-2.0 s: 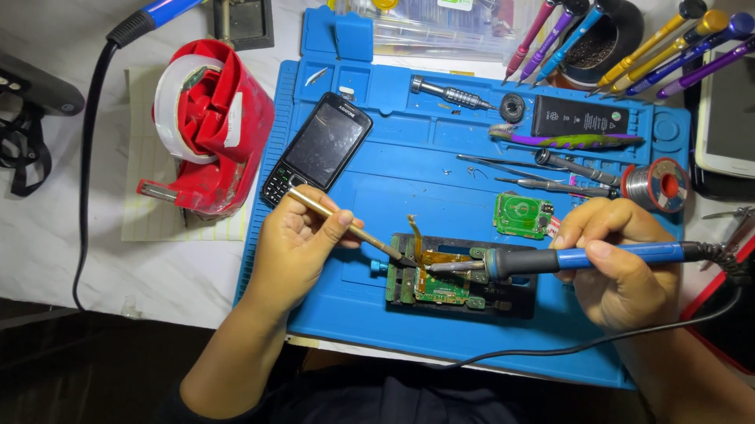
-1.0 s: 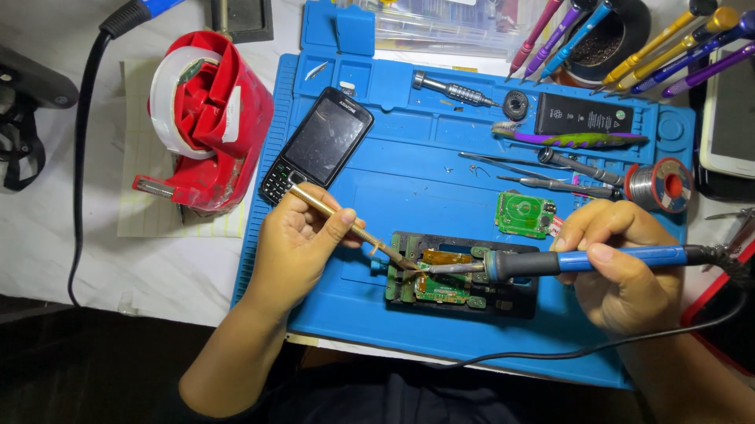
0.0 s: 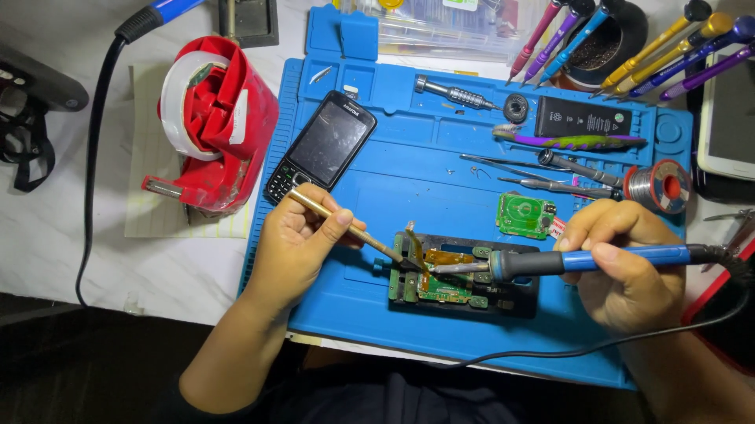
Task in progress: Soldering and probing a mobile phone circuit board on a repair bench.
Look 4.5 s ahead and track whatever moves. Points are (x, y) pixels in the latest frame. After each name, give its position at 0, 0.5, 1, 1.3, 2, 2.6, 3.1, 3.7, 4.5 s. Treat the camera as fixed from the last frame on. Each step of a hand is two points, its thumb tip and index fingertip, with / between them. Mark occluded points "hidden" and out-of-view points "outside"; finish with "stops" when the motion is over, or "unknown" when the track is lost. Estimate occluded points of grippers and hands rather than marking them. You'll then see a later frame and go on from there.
blue soldering iron with black grip: (562, 261) (558, 257) (559, 264) (558, 261) (557, 260) (551, 264) (550, 275) stops
right hand: (601, 251)/(592, 254) (593, 242)/(586, 251) (600, 254)/(588, 257) (598, 253)/(590, 255) (596, 252)/(588, 252) (587, 254)/(577, 257) (591, 267)/(578, 266) (586, 265)/(575, 264) (585, 267)/(574, 266)

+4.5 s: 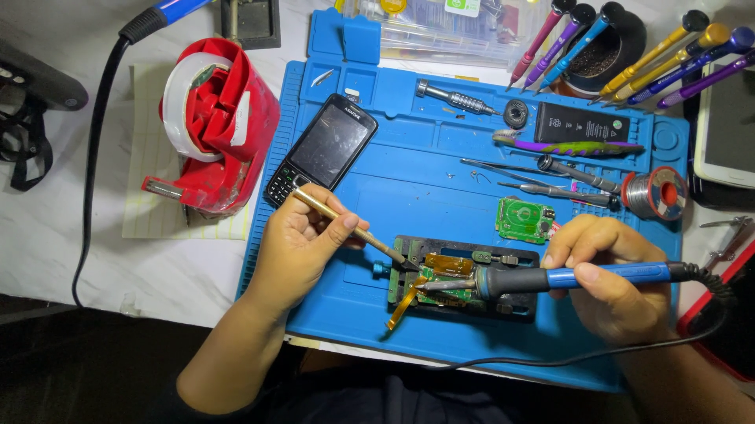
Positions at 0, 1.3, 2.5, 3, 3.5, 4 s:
blue soldering iron with black grip: (546, 279) (552, 283) (559, 285) stops
gold-handled craft knife: (355, 230) (354, 234) (353, 246) (351, 248) (351, 249) (357, 248)
left hand: (355, 218)/(343, 214) (354, 223)/(346, 222) (353, 236)/(344, 239) (348, 238)/(339, 241) (347, 237)/(338, 240) (358, 238)/(346, 241)

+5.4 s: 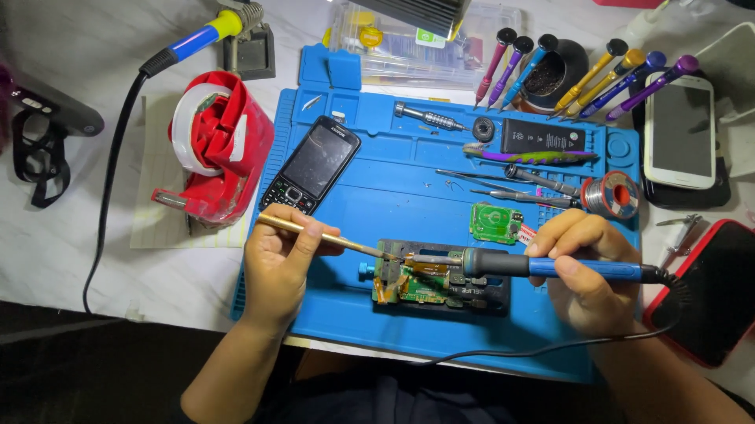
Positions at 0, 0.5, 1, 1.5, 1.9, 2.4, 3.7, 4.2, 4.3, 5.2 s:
blue soldering iron with black grip: (528, 266) (528, 265) (518, 276) (516, 282) (511, 290) (508, 289) (542, 336) (553, 352) stops
gold-handled craft knife: (327, 238) (359, 208) (359, 180) (363, 193) (364, 194) (371, 200) (330, 249) (355, 244) (357, 245) (362, 270)
left hand: (318, 224)/(312, 225) (368, 186)/(357, 190) (371, 166)/(358, 173) (377, 179)/(362, 191) (378, 178)/(363, 191) (383, 188)/(373, 189) (306, 233)/(307, 239) (340, 227)/(338, 236) (344, 229)/(319, 207) (341, 276)/(354, 265)
right hand: (562, 264)/(555, 258) (562, 265)/(557, 260) (552, 276)/(544, 265) (549, 282)/(542, 276) (542, 288)/(531, 283) (538, 288)/(530, 280) (565, 341)/(565, 342) (575, 359)/(579, 361) (565, 360)/(572, 360) (569, 360)/(575, 362)

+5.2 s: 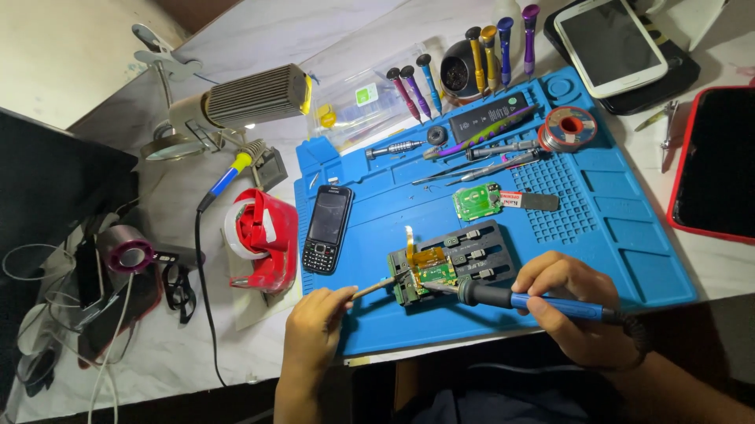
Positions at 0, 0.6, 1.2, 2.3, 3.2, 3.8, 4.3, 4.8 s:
gold-handled craft knife: (362, 292) (360, 283) (361, 284) (362, 286) (359, 289) (349, 268) (360, 252) (361, 254)
left hand: (347, 303)/(355, 291) (350, 286)/(349, 284) (354, 283)/(351, 289) (355, 287)/(352, 292) (352, 285)/(348, 294) (352, 270)/(333, 274) (363, 232)/(338, 246) (362, 235)/(342, 249)
right hand: (530, 299)/(536, 299) (527, 296)/(529, 295) (528, 296)/(530, 295) (527, 298)/(528, 294) (526, 296)/(528, 295) (522, 295)/(521, 293) stops

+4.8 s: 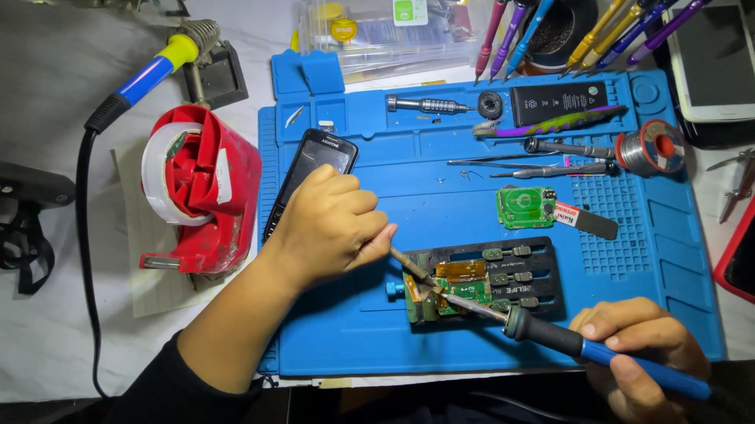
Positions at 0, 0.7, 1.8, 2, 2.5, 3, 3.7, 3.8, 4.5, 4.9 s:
left hand: (397, 223)/(358, 235) (392, 226)/(354, 241) (387, 224)/(352, 240) stops

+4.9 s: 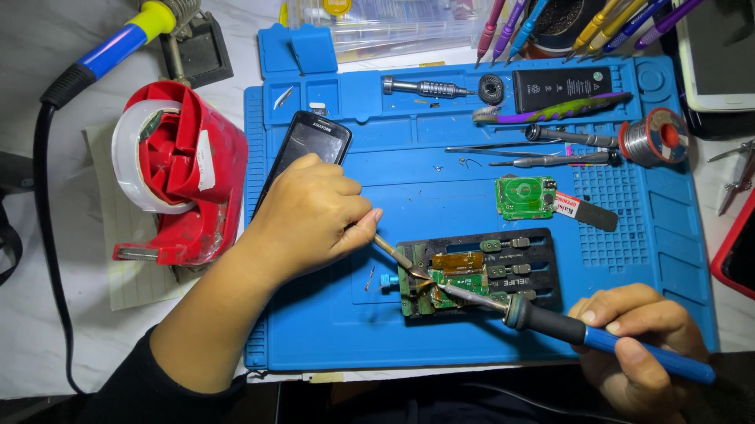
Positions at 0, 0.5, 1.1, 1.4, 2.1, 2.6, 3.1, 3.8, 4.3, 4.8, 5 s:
blue soldering iron with black grip: (584, 334) (584, 334) (584, 339) (582, 338) (573, 335) (578, 342) (573, 328) (557, 340) (595, 335) (583, 337) (582, 342)
right hand: (621, 341)/(616, 332) (625, 338)/(615, 330) (624, 346)/(617, 339) (621, 346)/(617, 340) (608, 344)/(603, 335) (619, 353)/(611, 343) (608, 331)/(598, 332) (589, 345)/(580, 339) (638, 348)/(629, 337) (626, 344)/(618, 338) (622, 351)/(616, 346)

